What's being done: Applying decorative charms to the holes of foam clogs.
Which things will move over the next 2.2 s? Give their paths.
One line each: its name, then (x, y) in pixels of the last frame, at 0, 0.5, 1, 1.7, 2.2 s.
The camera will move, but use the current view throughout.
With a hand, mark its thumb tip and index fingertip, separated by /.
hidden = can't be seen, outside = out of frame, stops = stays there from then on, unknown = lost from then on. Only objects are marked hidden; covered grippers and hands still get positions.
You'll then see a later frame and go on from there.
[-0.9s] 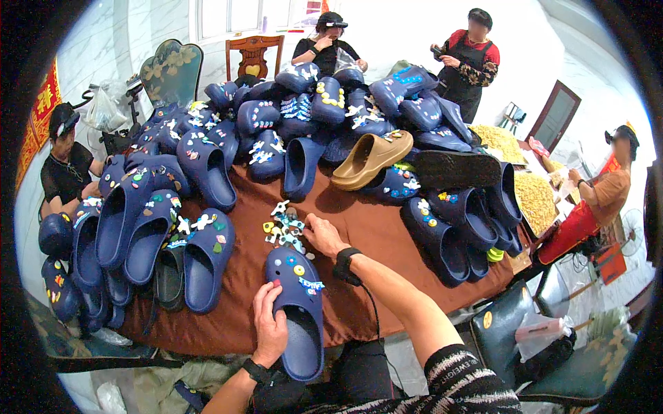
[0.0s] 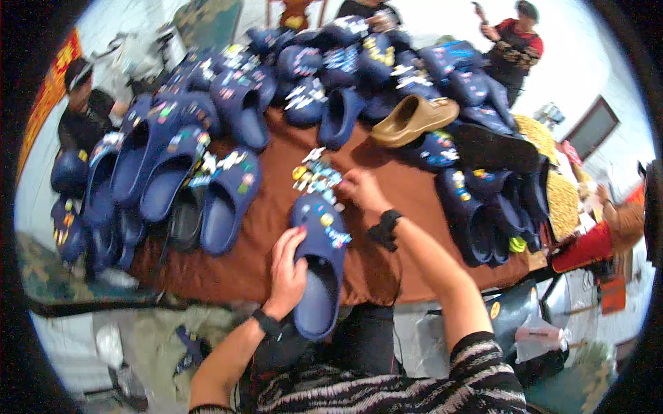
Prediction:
right hand: (338, 185)/(341, 183) (311, 207)/(317, 207) (304, 216)/(308, 217) (334, 183)/(334, 183) (338, 209)/(339, 203)

